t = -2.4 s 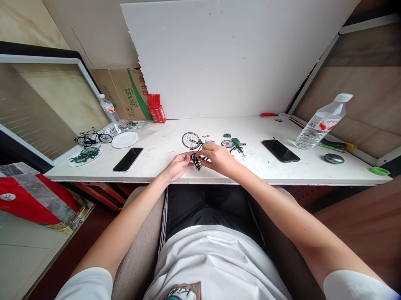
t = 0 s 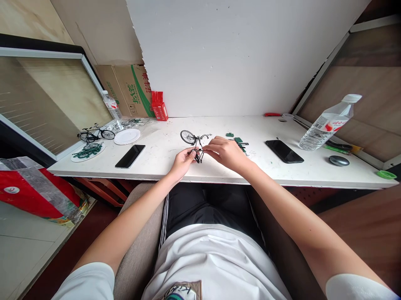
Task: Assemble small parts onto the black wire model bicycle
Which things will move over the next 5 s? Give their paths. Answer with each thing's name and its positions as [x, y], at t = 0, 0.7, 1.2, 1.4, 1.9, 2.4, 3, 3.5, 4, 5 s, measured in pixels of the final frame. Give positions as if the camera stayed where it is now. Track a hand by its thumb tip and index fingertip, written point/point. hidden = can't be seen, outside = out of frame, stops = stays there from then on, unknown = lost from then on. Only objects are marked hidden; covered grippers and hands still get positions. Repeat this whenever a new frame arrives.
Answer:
black wire model bicycle: [195, 144] [195, 145] [196, 145] [196, 144] [196, 143] [196, 142] [196, 142] [195, 140] stops
small thin black screwdriver: [204, 150] [204, 151] [207, 148] [211, 146] [215, 142] [217, 140] [216, 139] stops
left hand: [198, 151]/[199, 148] [198, 152]/[199, 149] [197, 151]/[199, 148] [196, 151]/[198, 147] [199, 155]/[201, 148] [199, 155]/[200, 148] [200, 154]/[201, 148] [202, 152]/[202, 150] [204, 152]/[202, 155] [203, 153]/[200, 158]
right hand: [206, 150]/[203, 152] [206, 152]/[203, 154] [214, 142]/[207, 143] [214, 138]/[214, 138] [209, 148]/[210, 154] [209, 145]/[217, 153] [208, 143]/[218, 152] [208, 140]/[213, 150] stops

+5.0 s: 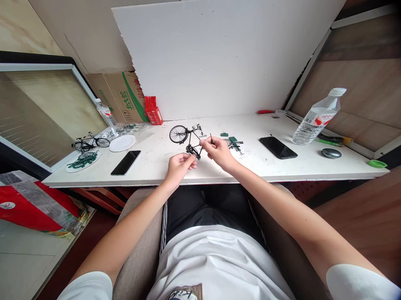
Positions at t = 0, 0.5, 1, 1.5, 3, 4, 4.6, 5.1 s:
small thin black screwdriver: [211, 138] [211, 139] [214, 135] [214, 135] [201, 144] [198, 141] [199, 142] [198, 145]
left hand: [197, 155]/[194, 160] [198, 157]/[195, 161] [198, 160]/[194, 165] [203, 162]/[198, 167] [193, 147]/[192, 146] stops
right hand: [200, 140]/[207, 148] [200, 141]/[208, 148] [203, 137]/[210, 146] [204, 137]/[210, 145] [204, 136]/[200, 138] [205, 135]/[201, 141] [203, 137]/[200, 142] [202, 143]/[202, 143]

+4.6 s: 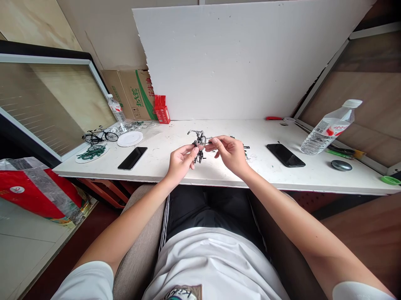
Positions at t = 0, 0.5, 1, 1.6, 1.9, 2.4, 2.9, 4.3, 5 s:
black wire model bicycle: [199, 145] [198, 147] [199, 146] [199, 146] [197, 146] [192, 147] stops
small thin black screwdriver: [208, 143] [207, 146] [209, 146] [210, 146] [207, 146] [212, 153] [209, 160] stops
curved black model fender: hidden hidden hidden hidden hidden [243, 152] [243, 152] [237, 149] [230, 152]
right hand: [213, 139]/[209, 144] [212, 145]/[211, 145] [217, 139]/[213, 137] [215, 142]/[213, 133] [212, 145]/[211, 134] [212, 154]/[210, 155] [214, 155]/[212, 156] [243, 149]/[238, 148] [239, 153]/[233, 153]

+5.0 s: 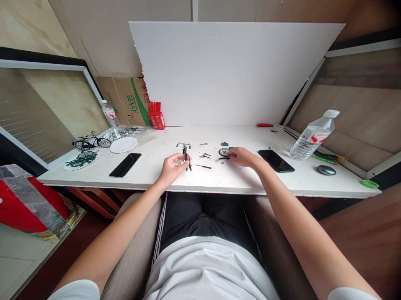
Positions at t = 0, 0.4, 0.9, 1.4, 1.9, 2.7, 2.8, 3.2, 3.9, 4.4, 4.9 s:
curved black model fender: [223, 158] [220, 158] [220, 158] [220, 158] [220, 158] [220, 158] [220, 158] [220, 158] [221, 159] [219, 149] [201, 162]
tiny metal rod part: [204, 143] [204, 143] [204, 143] [203, 145] [202, 151] [195, 164] [195, 165] [193, 166] hidden hidden hidden
right hand: [232, 159]/[226, 158] [213, 143]/[209, 140] [208, 147]/[208, 147] [207, 146]/[204, 146] [205, 157]/[203, 155] [197, 167]/[193, 166] [197, 167]/[194, 166] [199, 167]/[193, 168] [227, 157]/[218, 157] [221, 151]/[218, 151] [205, 161]/[203, 159]

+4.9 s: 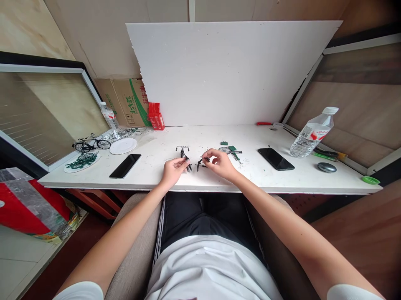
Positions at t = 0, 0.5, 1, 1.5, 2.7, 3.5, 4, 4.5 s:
curved black model fender: [200, 162] [201, 159] [194, 161] [193, 165] [192, 167] stops
right hand: [204, 161]/[203, 159] [201, 160]/[201, 159] [202, 160]/[199, 160] [198, 164]/[195, 165] [197, 166]/[193, 167] [197, 165]/[195, 164] [198, 165]/[195, 165] [195, 167]/[194, 168]

